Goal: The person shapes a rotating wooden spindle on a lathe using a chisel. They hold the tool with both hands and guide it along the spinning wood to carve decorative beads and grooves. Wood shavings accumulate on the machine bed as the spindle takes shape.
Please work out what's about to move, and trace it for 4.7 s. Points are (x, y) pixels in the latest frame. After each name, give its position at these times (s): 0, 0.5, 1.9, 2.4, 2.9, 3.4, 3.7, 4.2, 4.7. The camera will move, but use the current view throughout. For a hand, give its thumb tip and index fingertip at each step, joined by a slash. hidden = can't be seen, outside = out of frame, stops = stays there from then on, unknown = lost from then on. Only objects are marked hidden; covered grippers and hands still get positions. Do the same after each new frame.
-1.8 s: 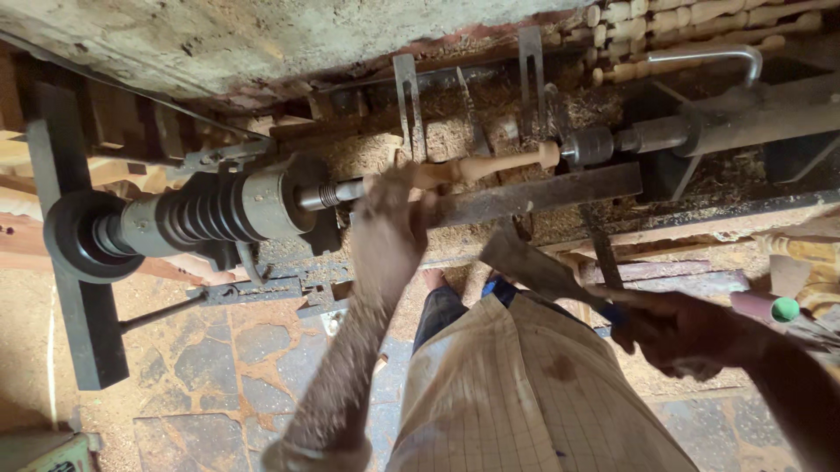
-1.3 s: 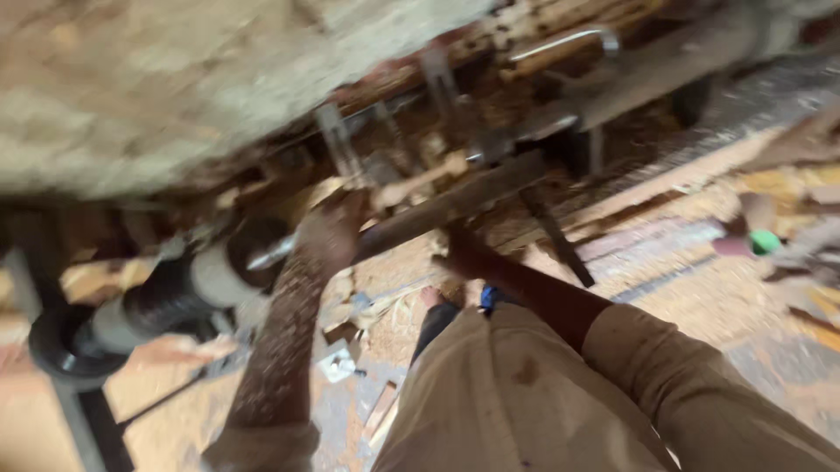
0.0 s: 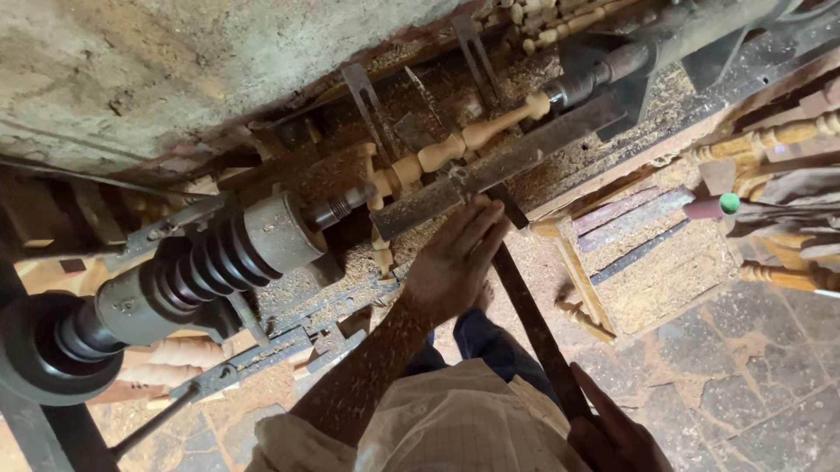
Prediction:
long dark steel chisel: (535, 328) (515, 329) (564, 300) (512, 325) (512, 325) (553, 306) (610, 265) (601, 266) (526, 321)
left hand: (492, 263)/(505, 219) (471, 225)/(488, 193) (490, 216)/(484, 180) (460, 211)/(478, 182) (468, 213)/(477, 179) (478, 202)/(482, 175) (499, 205)/(487, 175) (502, 211)/(490, 175) (464, 207)/(484, 182)
right hand: (582, 425)/(582, 371) (548, 448)/(559, 395) (655, 431)/(650, 371) (549, 462)/(564, 405) (544, 456)/(566, 398) (630, 448)/(630, 381) (741, 373)/(709, 314) (723, 377)/(700, 320) (560, 455)/(576, 389)

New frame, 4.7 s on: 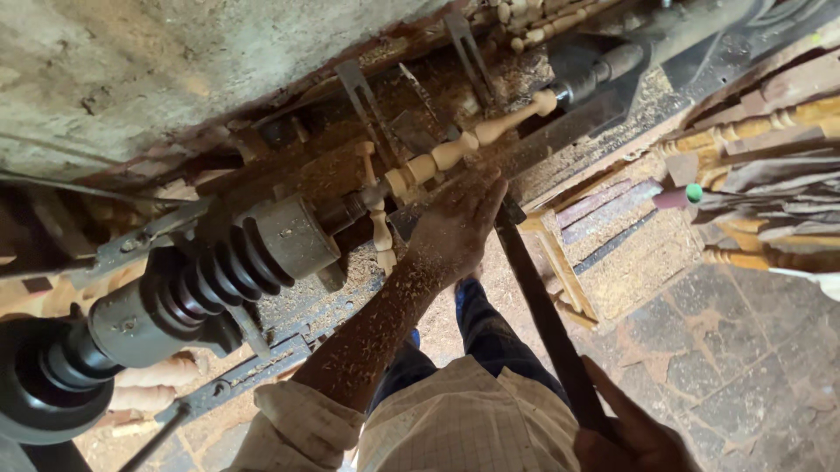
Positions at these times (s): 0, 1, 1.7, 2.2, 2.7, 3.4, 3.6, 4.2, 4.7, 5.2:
long dark steel chisel: (546, 315) (533, 325) (573, 294) (628, 222) (647, 169) (630, 239) (618, 260) (577, 305) (581, 320) (600, 285)
left hand: (484, 206)/(503, 180) (487, 207)/(503, 176) (498, 199)/(507, 174) (527, 184)/(516, 155) (541, 169)/(521, 147) (530, 190)/(522, 163) (516, 191)/(519, 167) (498, 198)/(515, 170) (510, 204)/(535, 180) (533, 183)/(548, 162)
right hand: (584, 440)/(592, 376) (555, 440)/(573, 374) (640, 422)/(631, 353) (746, 288)/(704, 243) (741, 187)/(680, 169) (729, 314)/(688, 271) (718, 356)/(682, 302) (640, 434)/(633, 365) (621, 448)/(626, 378) (661, 411)/(648, 349)

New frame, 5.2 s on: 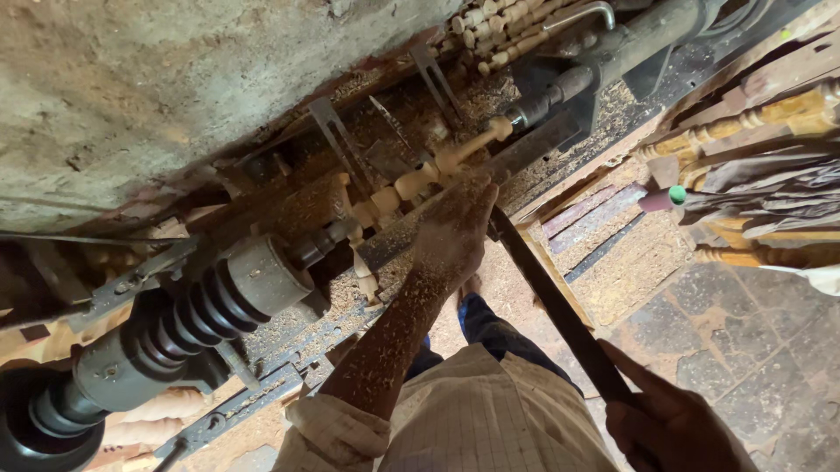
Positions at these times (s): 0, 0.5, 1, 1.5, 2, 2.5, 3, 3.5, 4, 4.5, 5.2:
long dark steel chisel: (551, 299) (550, 291) (553, 287) (556, 286) (553, 279) (599, 250) (662, 189) (670, 188) (648, 226) (604, 262) (613, 277)
left hand: (481, 207)/(493, 187) (481, 206)/(495, 181) (487, 196)/(500, 171) (496, 193)/(508, 170) (507, 184)/(516, 163) (522, 182)/(521, 158) (518, 163)/(522, 140) (531, 181)/(518, 150) (528, 168)/(534, 151) (520, 184)/(532, 157) (512, 196)/(519, 173)
right hand: (615, 417)/(606, 357) (599, 419)/(597, 364) (593, 414)/(597, 360) (589, 409)/(594, 355) (571, 394)/(586, 350) (682, 357)/(664, 303) (733, 243)/(695, 210) (730, 236)/(687, 211) (716, 319)/(684, 271) (672, 384)/(661, 324) (691, 371)/(669, 306)

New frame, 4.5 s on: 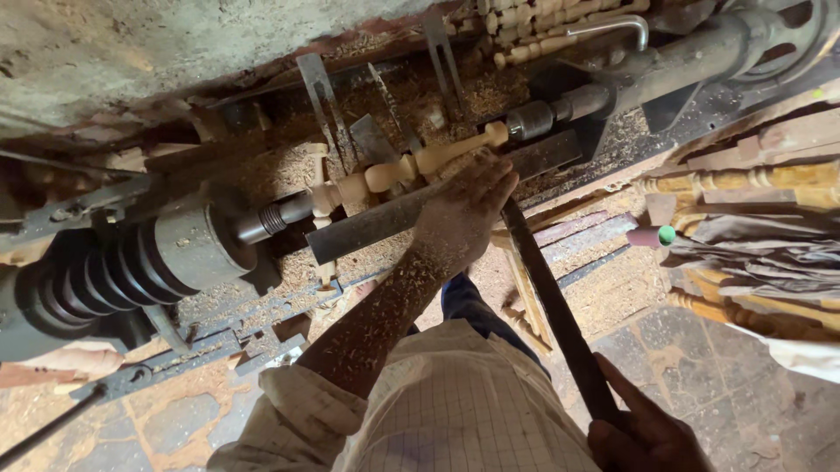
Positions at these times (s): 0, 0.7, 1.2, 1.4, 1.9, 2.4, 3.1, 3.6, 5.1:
long dark steel chisel: (554, 304) (564, 314) (623, 253) (631, 231) (614, 226) (646, 226) (555, 173) (529, 183) (529, 183)
piece of sandpaper: (297, 167) (297, 167) (297, 167) (297, 167) (297, 167) (297, 167) (297, 167) (297, 167) (383, 180)
left hand: (495, 198)/(514, 172) (484, 208)/(497, 185) (491, 206)/(496, 171) (489, 203)/(491, 172) (499, 210)/(492, 185) (432, 171)/(423, 161) (431, 143)/(421, 160) (325, 283)/(328, 271) (361, 197)/(330, 197)
right hand: (597, 431)/(604, 367) (618, 424)/(615, 354) (696, 308)/(664, 253) (701, 271)/(660, 228) (712, 261)/(669, 227) (674, 279)/(662, 234) (569, 222)/(567, 207) (449, 266)/(437, 244) (407, 236)/(406, 216)

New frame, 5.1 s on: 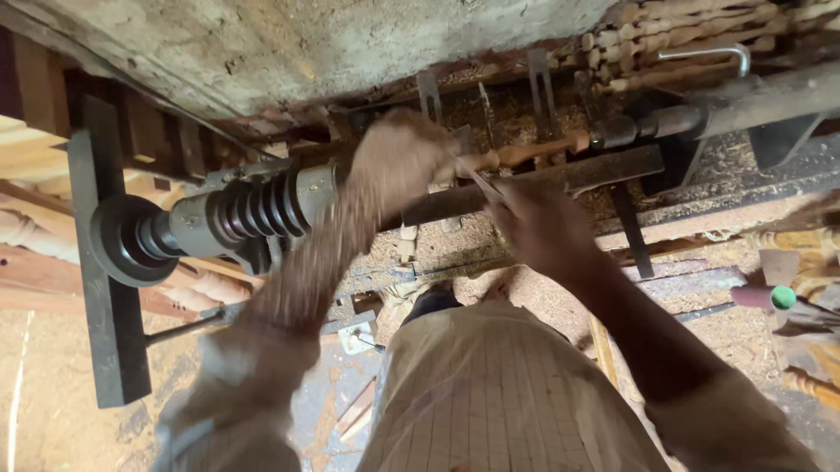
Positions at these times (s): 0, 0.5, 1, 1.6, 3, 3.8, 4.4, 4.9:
piece of sandpaper: (472, 176) (440, 184) (429, 208) (419, 216) (416, 210) (463, 167) (462, 167) (443, 190)
left hand: (452, 170)/(427, 170) (460, 161)/(438, 183) (464, 188)/(430, 201) (453, 173)/(432, 208) (472, 173)/(444, 183) (449, 130)/(439, 133) (454, 147)/(436, 144) (417, 161)/(440, 142)
right hand: (485, 203)/(487, 190) (426, 195)/(430, 172) (418, 202)/(433, 163) (418, 230)/(425, 184) (408, 177)/(416, 146) (453, 154)/(466, 151) (454, 157)/(462, 158) (434, 198)/(442, 193)

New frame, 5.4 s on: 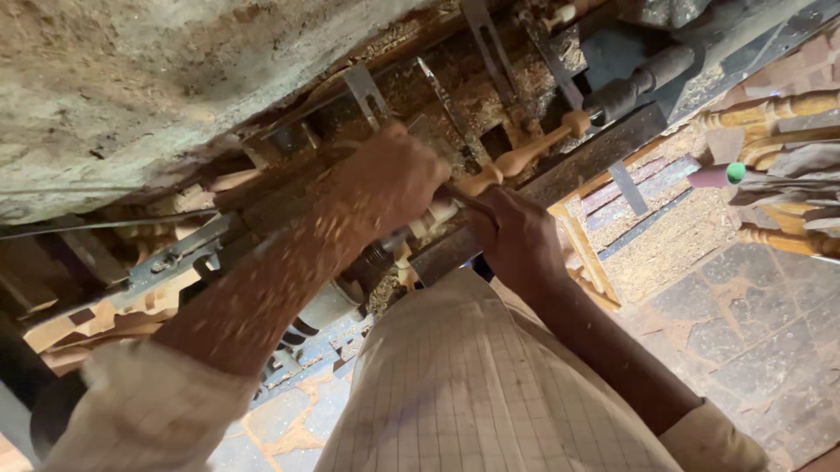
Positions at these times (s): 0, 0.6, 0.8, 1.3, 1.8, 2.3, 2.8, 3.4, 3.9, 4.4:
piece of sandpaper: (454, 194) (492, 165) (495, 162) (447, 140) (443, 126) (493, 170) (489, 164) (462, 194) (426, 155) (403, 157)
left hand: (443, 200)/(413, 195) (464, 151)/(446, 154) (475, 143)/(455, 147) (457, 196)/(466, 180) (451, 196)/(460, 179) (483, 180)/(468, 172) (475, 170)/(454, 161) (449, 221)/(457, 158) (459, 172)/(462, 157) (435, 187)/(428, 171)
right hand: (474, 203)/(475, 207) (494, 186)/(506, 195) (492, 178)/(507, 200) (488, 222)/(474, 194) (491, 214)/(482, 186) (507, 190)/(491, 172) (503, 178)/(492, 165) (464, 258)/(473, 202) (498, 200)/(459, 195) (494, 184)/(453, 194)

